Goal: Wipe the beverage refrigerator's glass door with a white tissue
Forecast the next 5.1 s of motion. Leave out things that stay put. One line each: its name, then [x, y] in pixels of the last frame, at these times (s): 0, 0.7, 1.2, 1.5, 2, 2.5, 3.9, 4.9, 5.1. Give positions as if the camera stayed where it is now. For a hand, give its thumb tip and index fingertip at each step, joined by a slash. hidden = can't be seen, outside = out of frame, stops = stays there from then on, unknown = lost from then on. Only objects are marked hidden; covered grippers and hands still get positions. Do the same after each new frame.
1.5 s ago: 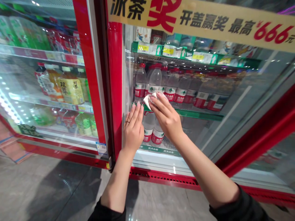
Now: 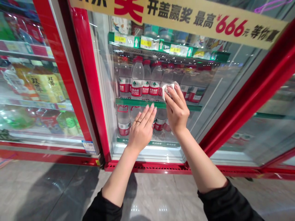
white tissue: [169, 91] [183, 102] [191, 105] [201, 94] [220, 92] [226, 102] [215, 109] [205, 105] [199, 102]
left hand: [147, 123]/[156, 107] [155, 122]/[166, 106] [165, 123]/[178, 108] [172, 125]/[185, 110] [178, 127]/[195, 110] [179, 131]/[199, 115] [174, 126]/[191, 114] [166, 124]/[181, 111] [168, 124]/[184, 111]
right hand: [168, 102]/[162, 92] [179, 112]/[178, 102] [186, 114]/[186, 104] [197, 104]/[197, 92] [214, 102]/[212, 90] [221, 110]/[219, 99] [206, 121]/[217, 107] [197, 117]/[205, 103] [192, 114]/[200, 97]

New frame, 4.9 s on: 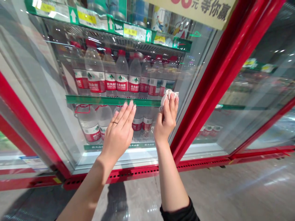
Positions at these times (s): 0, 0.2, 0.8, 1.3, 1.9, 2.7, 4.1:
white tissue: [169, 98] [161, 95] [148, 101] [145, 100] [154, 107] [141, 92] [133, 101]
left hand: [128, 124]/[136, 107] [129, 124]/[138, 106] [127, 127]/[136, 110] [119, 127]/[125, 108] [113, 123]/[111, 107] [116, 122]/[111, 107] [93, 126]/[84, 106]
right hand: [164, 113]/[167, 95] [157, 110]/[160, 89] [147, 112]/[139, 96] [143, 111]/[133, 95] [146, 114]/[143, 98] [134, 105]/[130, 85] [128, 113]/[121, 93]

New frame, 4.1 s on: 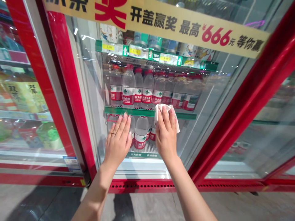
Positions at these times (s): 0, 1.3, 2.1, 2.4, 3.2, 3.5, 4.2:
white tissue: [166, 115] [132, 112] [131, 109] [117, 112] [109, 102] [104, 110] [107, 113]
left hand: [128, 135]/[129, 118] [110, 131]/[104, 115] [102, 132]/[96, 115] [101, 133]/[95, 116] [95, 131]/[84, 115] [92, 133]/[83, 118] [93, 136]/[87, 121]
right hand: [159, 125]/[157, 108] [130, 123]/[120, 108] [128, 120]/[116, 104] [115, 124]/[101, 111] [109, 114]/[91, 103] [104, 121]/[86, 112] [107, 124]/[89, 114]

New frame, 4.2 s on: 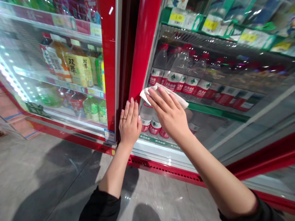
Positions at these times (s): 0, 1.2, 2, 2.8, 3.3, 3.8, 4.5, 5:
white tissue: [162, 97] [156, 109] [166, 117] [163, 108] [171, 107] [185, 105] [193, 112] [200, 108]
left hand: [138, 117]/[137, 102] [136, 119]/[135, 104] [134, 120]/[135, 105] [134, 120]/[135, 106] [145, 120]/[147, 107] [153, 122]/[157, 108] [166, 125]/[176, 111] [181, 125]/[196, 111]
right hand: [157, 109]/[146, 95] [151, 119]/[140, 107] [162, 125]/[151, 114] [159, 119]/[149, 106] [166, 118]/[155, 106] [179, 116]/[171, 101] [186, 122]/[176, 110] [192, 122]/[191, 99]

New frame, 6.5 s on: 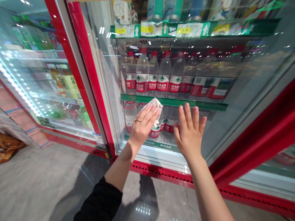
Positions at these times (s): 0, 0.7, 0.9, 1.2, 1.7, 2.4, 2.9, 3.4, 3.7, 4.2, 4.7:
white tissue: [154, 110] [144, 99] [168, 103] [157, 103] [161, 104] [178, 106] [185, 107] [189, 106] [188, 121] [193, 122] [201, 124]
left hand: [149, 121]/[160, 112] [143, 109]/[147, 92] [163, 115]/[173, 100] [154, 113]/[160, 98] [154, 114]/[167, 103] [173, 117]/[187, 105] [177, 117]/[194, 103] [181, 118]/[200, 103] [185, 129]/[202, 120] [185, 129]/[207, 119] [193, 131]/[221, 124]
right hand: [175, 125]/[180, 108] [174, 126]/[178, 108] [177, 126]/[180, 107] [182, 127]/[188, 107] [184, 128]/[187, 108] [189, 129]/[198, 110] [194, 131]/[209, 114] [206, 136]/[217, 119] [217, 138]/[232, 122] [215, 138]/[229, 122] [217, 140]/[230, 126]

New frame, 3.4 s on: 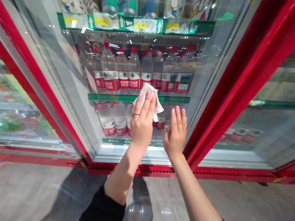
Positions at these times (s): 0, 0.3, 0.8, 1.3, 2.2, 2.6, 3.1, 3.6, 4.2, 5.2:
white tissue: [150, 100] [155, 115] [158, 115] [165, 116] [178, 104] [178, 103] [181, 100] [185, 107] [188, 113] [178, 127]
left hand: [148, 113]/[155, 96] [153, 123]/[166, 113] [153, 123]/[168, 111] [161, 124]/[178, 114] [173, 117]/[192, 101] [172, 116]/[191, 97] [178, 113]/[192, 100] [180, 118]/[201, 109] [187, 124]/[197, 118] [176, 135]/[188, 134]
right hand: [173, 127]/[175, 110] [181, 128]/[186, 111] [180, 128]/[184, 112] [182, 129]/[186, 114] [200, 128]/[208, 110] [198, 123]/[212, 106] [199, 124]/[219, 109] [199, 124]/[221, 108] [205, 127]/[224, 108] [210, 130]/[225, 114]

